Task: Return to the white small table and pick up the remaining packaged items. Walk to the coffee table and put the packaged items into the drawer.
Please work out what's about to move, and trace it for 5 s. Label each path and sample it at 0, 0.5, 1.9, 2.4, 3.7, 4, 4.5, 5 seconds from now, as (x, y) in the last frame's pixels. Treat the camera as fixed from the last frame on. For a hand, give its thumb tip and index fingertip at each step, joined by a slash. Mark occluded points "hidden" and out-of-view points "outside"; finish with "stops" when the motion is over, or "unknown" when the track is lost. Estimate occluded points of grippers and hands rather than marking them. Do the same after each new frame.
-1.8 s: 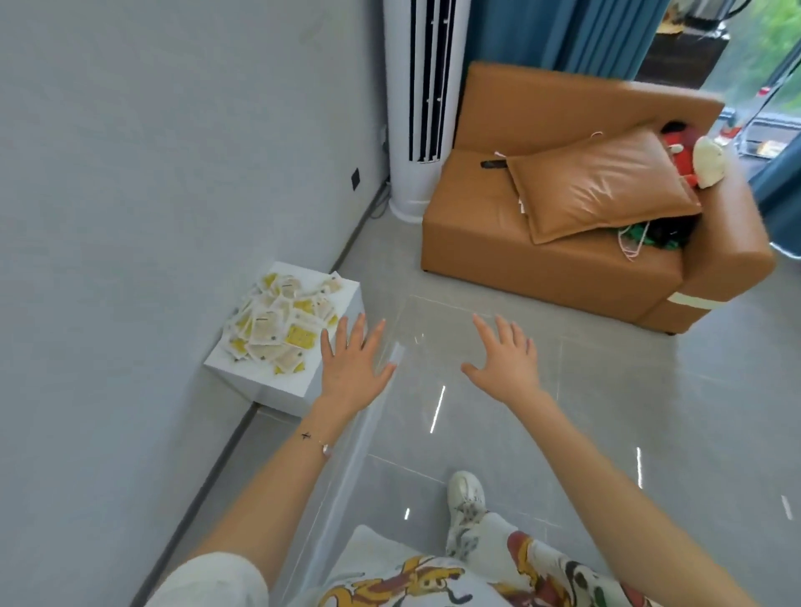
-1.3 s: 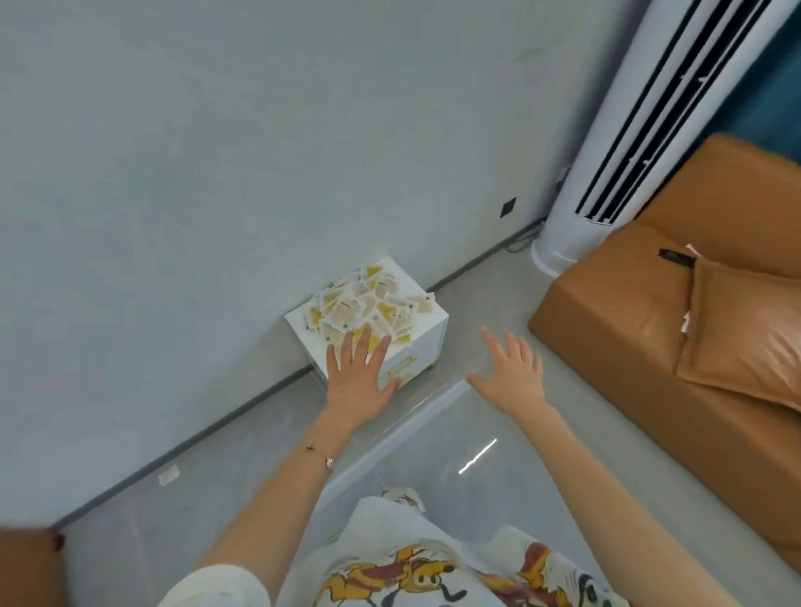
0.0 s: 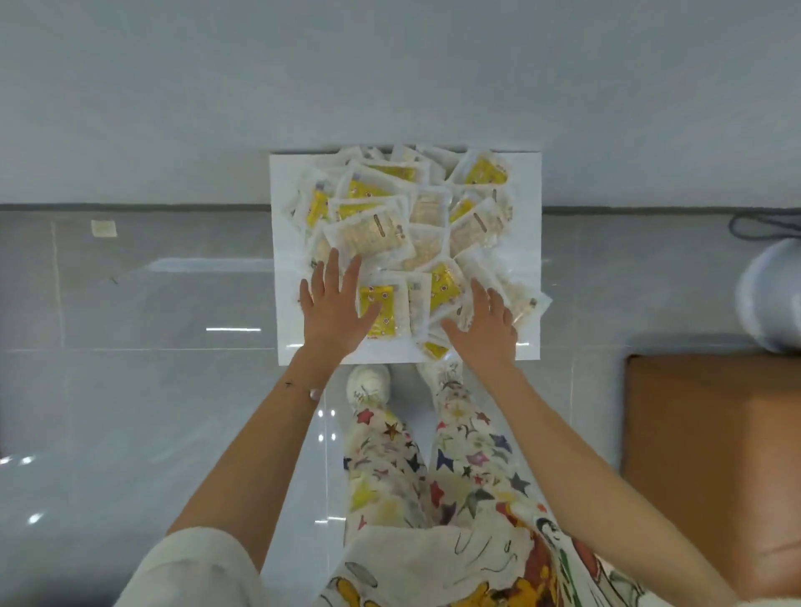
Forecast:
bunch of white packets, beige label on top: (372, 233) (374, 239) (179, 313) outside outside outside outside outside
bunch of white packets, yellow pattern on top: (441, 285) (441, 284) (381, 213) outside outside outside outside outside
left hand: (378, 301)/(353, 256) (373, 253)/(344, 194) (180, 321)/(121, 317) outside outside outside outside outside
right hand: (443, 319)/(476, 280) (434, 297)/(461, 268) (382, 221)/(421, 165) unknown

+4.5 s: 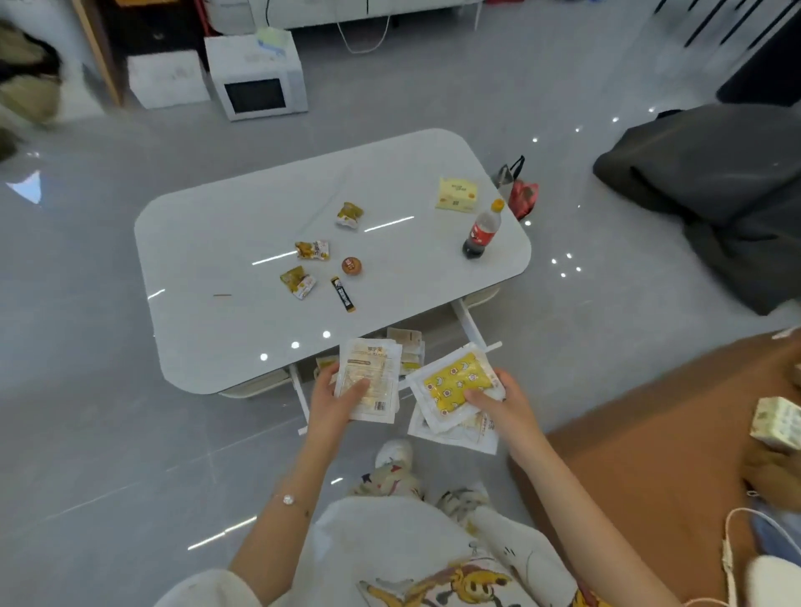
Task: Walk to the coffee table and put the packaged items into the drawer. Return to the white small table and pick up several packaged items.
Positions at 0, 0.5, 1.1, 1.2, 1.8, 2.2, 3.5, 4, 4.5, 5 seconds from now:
bunch of white packets, beige label on top: (369, 378) (343, 378) (351, 374) (349, 370) (345, 381) (345, 381) hidden hidden hidden hidden
bunch of white packets, yellow pattern on top: (456, 388) (390, 351) (383, 358) (382, 353) (383, 340) hidden hidden hidden hidden hidden
left hand: (368, 381)/(349, 365) (342, 377)/(328, 373) (348, 377)/(333, 367) (350, 373)/(335, 360) (301, 377)/(261, 352) (149, 576)/(65, 564) outside outside unknown
right hand: (463, 396)/(471, 385) (393, 352)/(399, 345) (384, 358)/(393, 343) (384, 357)/(392, 339) (338, 322)/(319, 284) (172, 451)/(100, 411) outside unknown

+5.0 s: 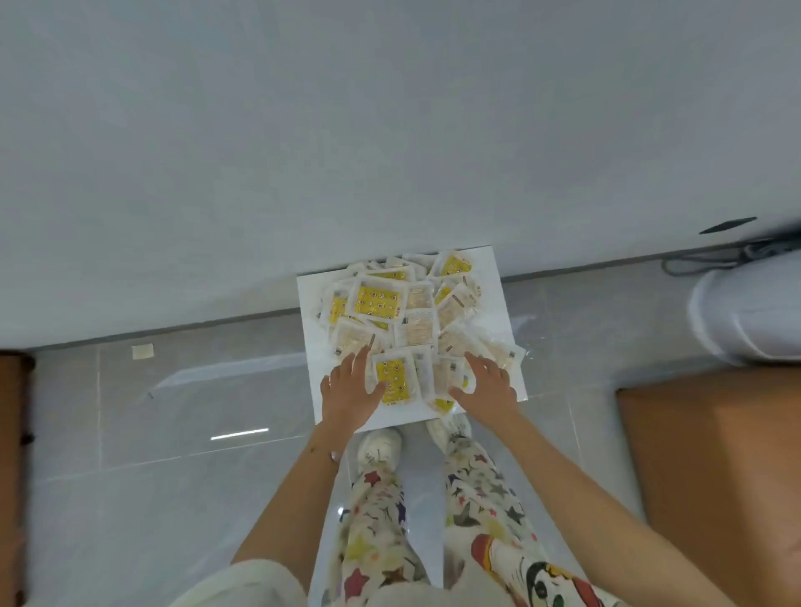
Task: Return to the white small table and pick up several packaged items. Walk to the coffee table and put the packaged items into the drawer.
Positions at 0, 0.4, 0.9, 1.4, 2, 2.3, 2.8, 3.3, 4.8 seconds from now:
bunch of white packets, yellow pattern on top: (393, 379) (393, 379) (374, 375) (358, 368) (353, 369) (354, 384) (249, 520) outside outside
fanned bunch of white and beige packets: (466, 345) (466, 345) (469, 347) (468, 346) (480, 347) (486, 340) (368, 395) outside outside
left hand: (385, 380)/(364, 347) (397, 366)/(338, 345) (383, 372)/(330, 351) (364, 367)/(342, 363) (359, 365)/(343, 356) (362, 383)/(349, 368) (247, 533)/(224, 522) outside outside
right hand: (451, 387)/(469, 351) (437, 355)/(475, 325) (478, 367)/(510, 339) (469, 354)/(501, 335) (493, 361)/(498, 353) (496, 352)/(498, 340) (384, 409)/(376, 380) outside outside

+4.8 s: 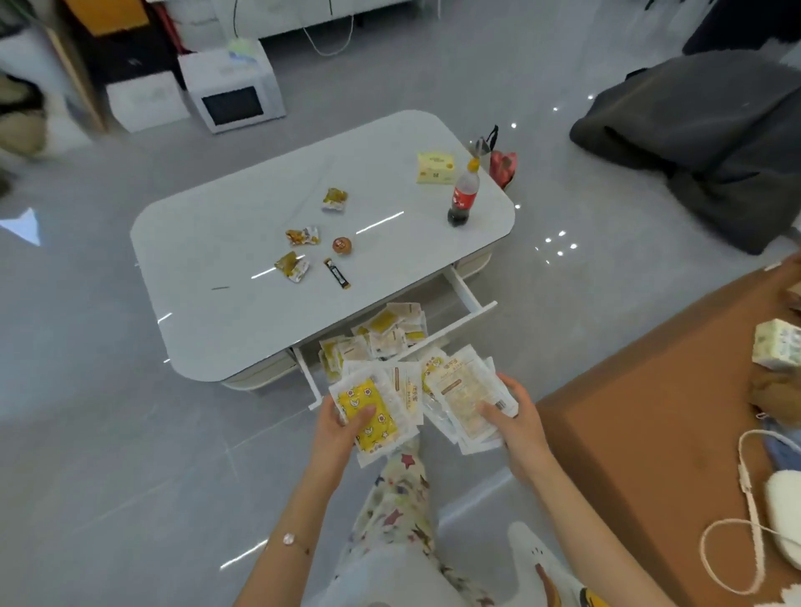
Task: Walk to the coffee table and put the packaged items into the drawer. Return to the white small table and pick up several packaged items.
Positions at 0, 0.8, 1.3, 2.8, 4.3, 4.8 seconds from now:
bunch of white packets, yellow pattern on top: (376, 409) (361, 339) (361, 342) (357, 358) stops
fanned bunch of white and beige packets: (464, 395) (401, 296) (390, 309) hidden hidden hidden
left hand: (373, 408)/(355, 387) (362, 340)/(349, 340) (358, 348)/(340, 345) (154, 488)/(58, 528) outside outside
right hand: (473, 405)/(488, 380) (415, 313)/(414, 301) (404, 325)/(404, 310) (189, 395)/(126, 374) outside outside

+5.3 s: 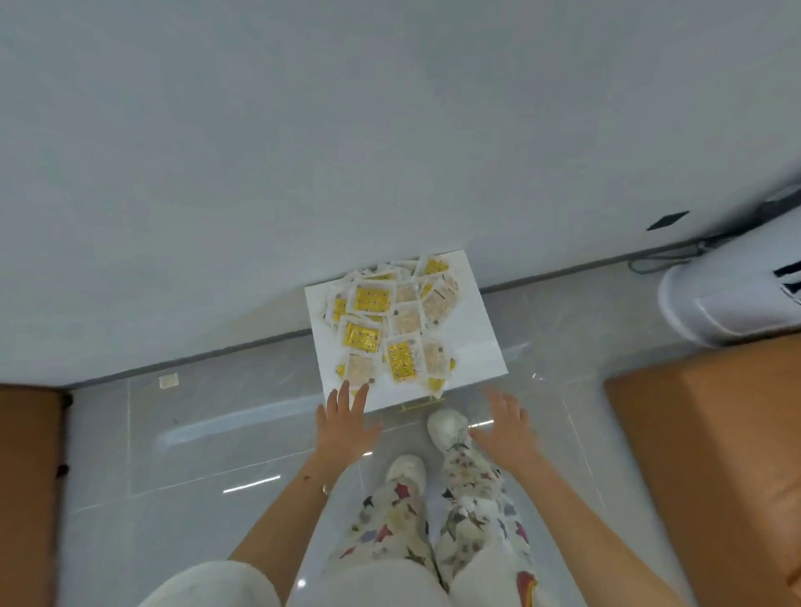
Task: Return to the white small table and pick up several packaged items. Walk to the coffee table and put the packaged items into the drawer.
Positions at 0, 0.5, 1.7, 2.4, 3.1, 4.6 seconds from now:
bunch of beige and yellow packets: (360, 370) (360, 367) (341, 398) outside outside outside
stack of beige and yellow packets: (434, 359) (433, 354) (418, 317) outside outside outside
left hand: (385, 411)/(364, 380) (375, 372)/(335, 359) (344, 415)/(339, 410) outside outside outside
right hand: (470, 424)/(491, 383) (425, 370)/(446, 337) (428, 321)/(428, 303) outside outside outside

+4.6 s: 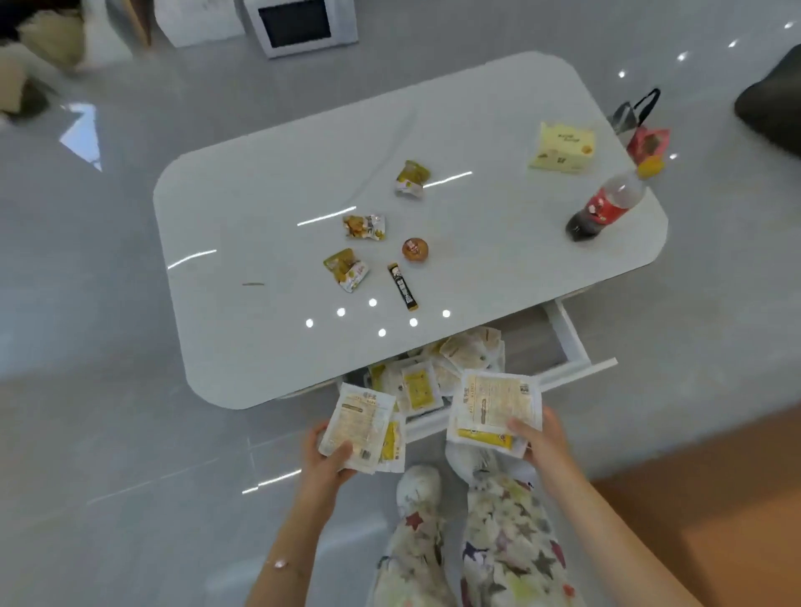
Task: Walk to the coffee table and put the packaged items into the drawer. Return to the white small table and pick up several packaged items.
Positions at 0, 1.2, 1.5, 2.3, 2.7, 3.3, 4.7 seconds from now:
bunch of beige and yellow packets: (364, 428) (386, 400) (386, 400) (386, 400) hidden hidden hidden
stack of beige and yellow packets: (496, 409) (448, 374) (448, 374) (448, 374) hidden hidden hidden
left hand: (353, 445)/(335, 428) (371, 394)/(356, 369) (322, 439)/(265, 366) outside outside unknown
right hand: (503, 425)/(512, 403) (443, 353)/(449, 314) (450, 335)/(441, 253) outside outside outside unknown

